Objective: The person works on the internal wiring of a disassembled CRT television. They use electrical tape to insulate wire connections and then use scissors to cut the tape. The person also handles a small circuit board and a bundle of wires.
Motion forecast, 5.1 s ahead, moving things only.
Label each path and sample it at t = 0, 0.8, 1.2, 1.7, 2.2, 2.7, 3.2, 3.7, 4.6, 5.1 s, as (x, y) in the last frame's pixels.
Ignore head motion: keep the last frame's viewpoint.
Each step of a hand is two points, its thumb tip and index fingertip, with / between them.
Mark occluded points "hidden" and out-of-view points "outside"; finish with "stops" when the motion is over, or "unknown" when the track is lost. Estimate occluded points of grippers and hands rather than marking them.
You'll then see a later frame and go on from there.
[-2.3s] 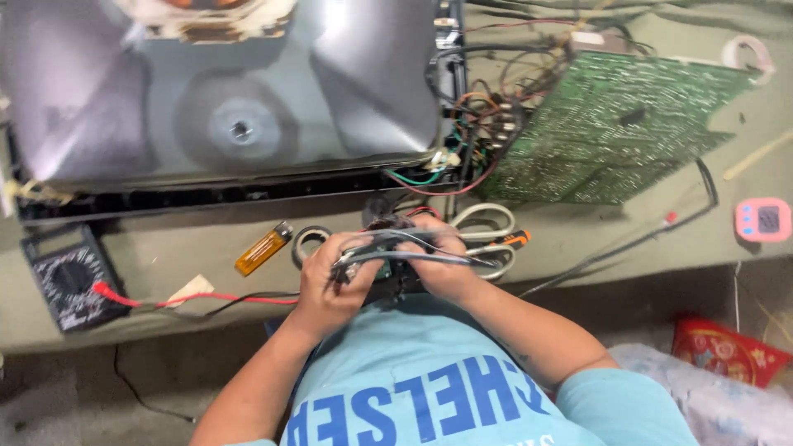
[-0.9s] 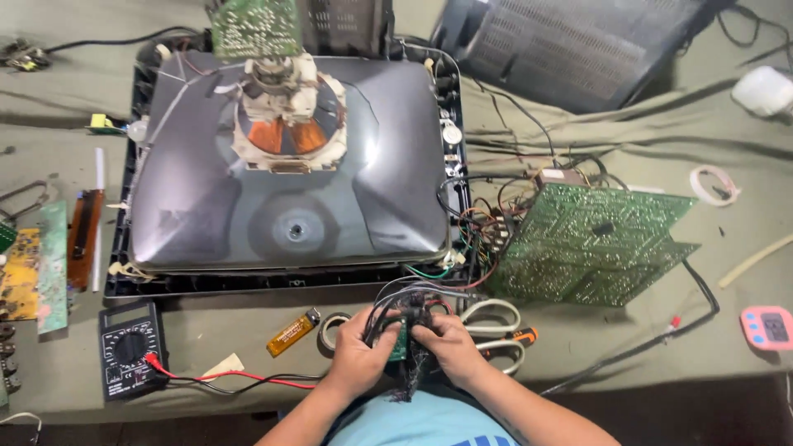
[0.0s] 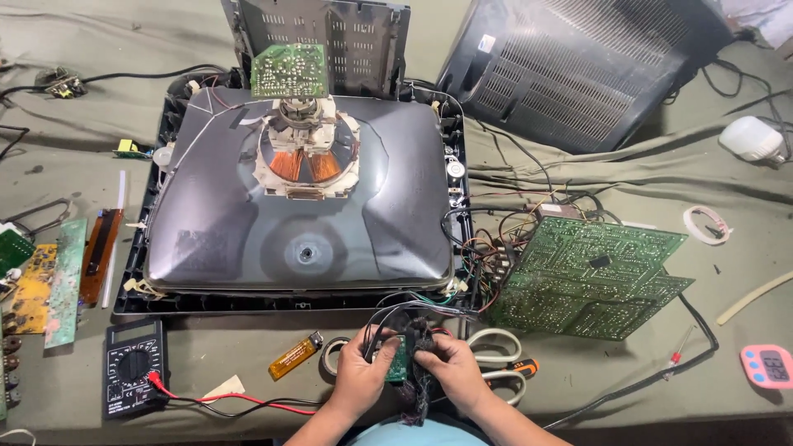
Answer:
small green circuit board with black wires: (395, 358) (393, 362) (390, 360) (394, 356) (378, 351) (386, 354) (389, 354) (389, 355) (391, 368) (393, 367)
dark dirty rag: (419, 365) (418, 370) (410, 372) (421, 369) (398, 363) (404, 370) (406, 373) (408, 374) (413, 379) (413, 378)
right hand: (415, 353)/(413, 354) (412, 351)/(408, 355) (403, 366)/(398, 351) (421, 341)/(408, 341) (410, 354)/(405, 340) (413, 350)/(417, 333) (417, 350)/(419, 331) (420, 346)/(419, 339) (407, 362)/(411, 335) (410, 354)/(410, 341)

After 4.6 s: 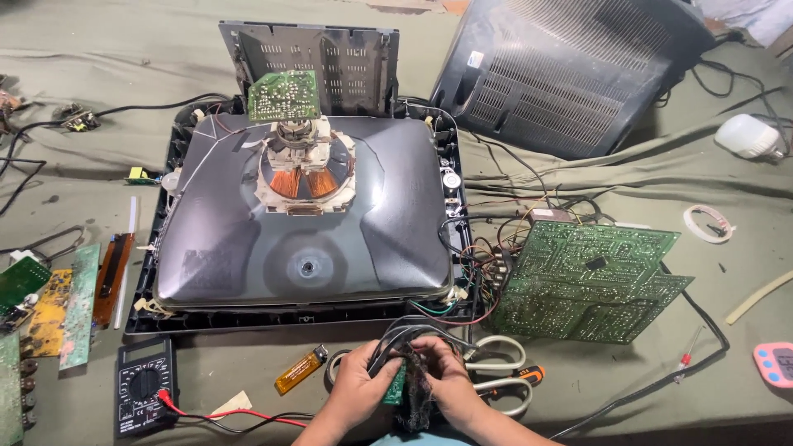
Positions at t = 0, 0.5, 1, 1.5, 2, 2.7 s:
right hand: (410, 372)/(414, 345) (414, 364)/(413, 351) (416, 365)/(414, 354) (417, 370)/(415, 358) (420, 370)/(420, 350) (422, 365)/(423, 363)

